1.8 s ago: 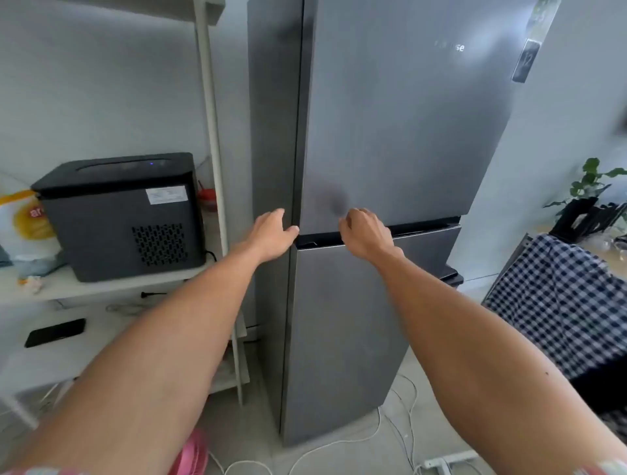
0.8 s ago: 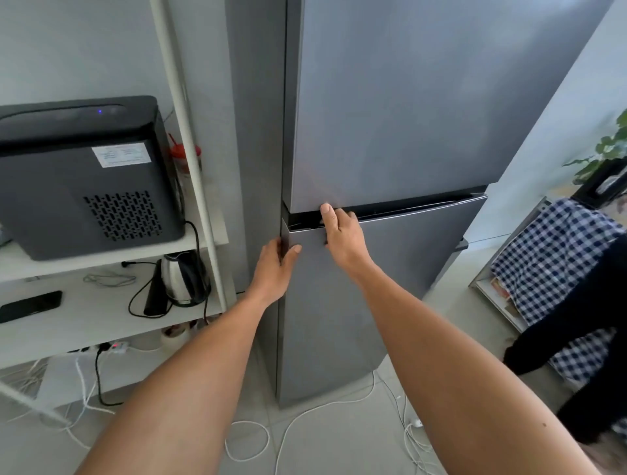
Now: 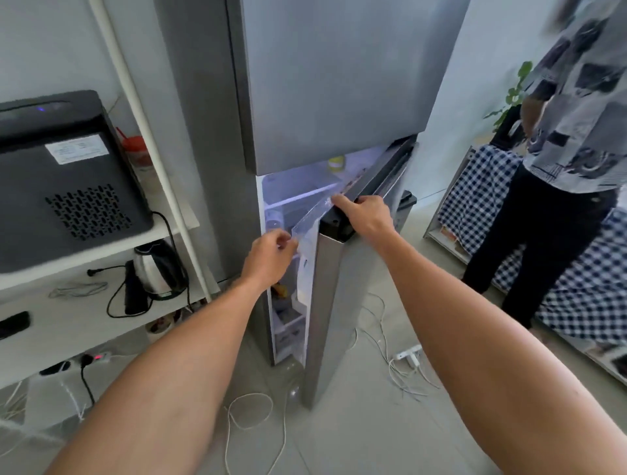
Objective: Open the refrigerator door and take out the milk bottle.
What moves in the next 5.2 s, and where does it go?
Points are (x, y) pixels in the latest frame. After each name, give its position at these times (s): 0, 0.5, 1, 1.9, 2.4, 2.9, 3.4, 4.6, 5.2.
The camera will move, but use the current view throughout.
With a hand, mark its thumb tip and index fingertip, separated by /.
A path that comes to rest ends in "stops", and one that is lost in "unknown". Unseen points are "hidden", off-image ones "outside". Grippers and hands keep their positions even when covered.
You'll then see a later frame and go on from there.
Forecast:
gray lower refrigerator door: (351, 269) (444, 300) (491, 275) (465, 251) (463, 243) (488, 266) (510, 312) (346, 270) (358, 252)
translucent plastic milk bottle: (306, 274) (306, 274) (306, 274) (483, 301) (463, 300) (440, 293) (396, 283) (230, 247) (223, 242)
blue bottle cap: hidden (408, 275) (440, 273) (490, 270) (450, 272) (447, 251) (428, 236) (218, 192) (214, 187)
left hand: (296, 239)/(293, 242) (400, 280)/(398, 276) (502, 281)/(493, 271) (478, 284)/(480, 302) (445, 281)/(459, 288) (436, 264)/(452, 279) (411, 244)/(415, 268) (203, 207)/(203, 237) (199, 203)/(199, 227)
right hand: (334, 196)/(349, 219) (469, 233)/(477, 245) (597, 247)/(596, 233) (606, 240)/(617, 221) (602, 236)/(615, 221) (602, 248)/(612, 223) (545, 258)/(555, 258) (292, 223)/(283, 193) (280, 220)/(273, 195)

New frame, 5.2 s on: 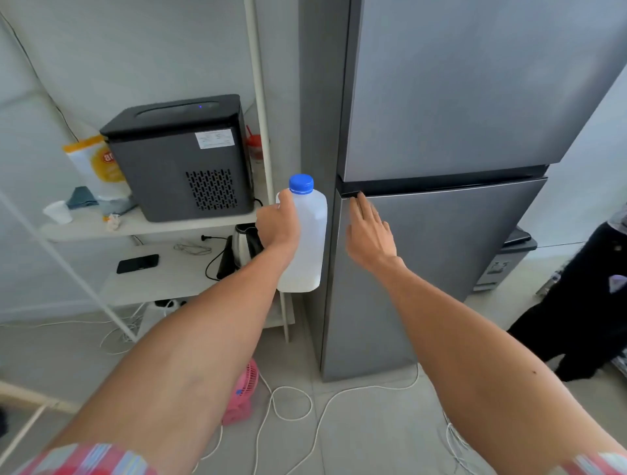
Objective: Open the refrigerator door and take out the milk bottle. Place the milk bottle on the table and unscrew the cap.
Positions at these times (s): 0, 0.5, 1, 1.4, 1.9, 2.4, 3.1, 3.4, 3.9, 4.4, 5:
gray lower refrigerator door: (416, 274) (389, 296) (389, 296) (389, 296) (389, 296) hidden hidden hidden hidden hidden hidden
translucent plastic milk bottle: (302, 237) (311, 234) (390, 266) (546, 381) hidden hidden hidden hidden hidden hidden hidden
blue bottle cap: (301, 183) (310, 177) (407, 204) (603, 305) hidden hidden hidden hidden hidden hidden hidden
left hand: (285, 196)/(279, 216) (293, 190)/(284, 212) (382, 211)/(375, 235) (569, 309)/(542, 334) unknown
right hand: (355, 227)/(356, 203) (333, 249)/(316, 258) (412, 284)/(390, 292) (607, 430)/(536, 419) unknown

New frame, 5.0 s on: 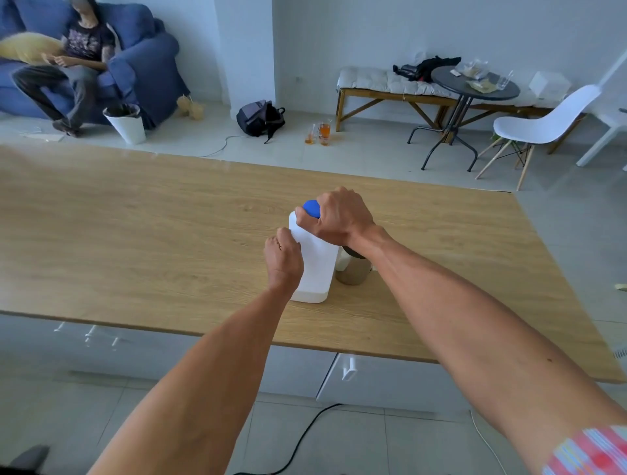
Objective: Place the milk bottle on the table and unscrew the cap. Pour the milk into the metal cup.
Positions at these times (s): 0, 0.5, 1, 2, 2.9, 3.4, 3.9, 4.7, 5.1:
translucent plastic milk bottle: (312, 257) (314, 259) (315, 258) (314, 255) (314, 259) (317, 253) (309, 257) (301, 272) (296, 268)
blue bottle cap: (312, 208) (311, 213) (316, 208) (353, 302) stops
left hand: (284, 240)/(287, 250) (288, 239)/(296, 253) (286, 240)/(291, 252) (286, 239)/(287, 251) (285, 235)/(289, 250) (291, 223)/(296, 244) (301, 205)/(301, 229) (323, 221)/(317, 242) (328, 228)/(322, 245)
right hand: (298, 209)/(333, 219) (316, 221)/(307, 206) (309, 215)/(316, 209) (341, 307)/(351, 298) (355, 255)/(358, 257) (383, 248)/(376, 257) (378, 261)/(376, 268) (376, 268)/(370, 271) (375, 268)/(370, 273)

